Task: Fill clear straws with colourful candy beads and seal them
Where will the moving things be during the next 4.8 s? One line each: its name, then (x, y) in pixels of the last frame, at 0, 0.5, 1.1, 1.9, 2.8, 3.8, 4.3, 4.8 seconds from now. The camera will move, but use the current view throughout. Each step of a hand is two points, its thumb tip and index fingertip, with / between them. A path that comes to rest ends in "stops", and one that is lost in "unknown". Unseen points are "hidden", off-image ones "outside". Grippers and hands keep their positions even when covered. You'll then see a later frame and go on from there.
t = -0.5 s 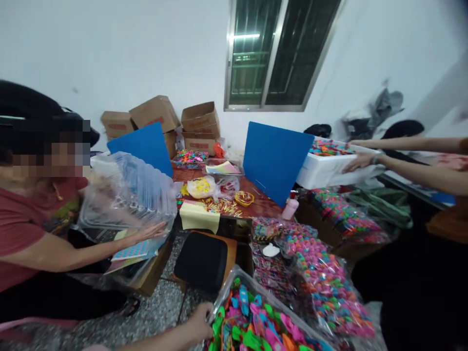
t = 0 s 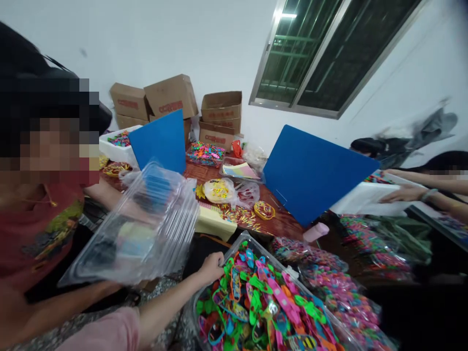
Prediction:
clear tray of colourful plastic toys: (260, 307) (242, 242) (214, 186) (206, 168) stops
left hand: (219, 274)/(219, 268) (199, 217)/(197, 214) (182, 174)/(181, 173) (186, 163)/(185, 164) (182, 159)/(181, 161) (185, 157)/(184, 158) stops

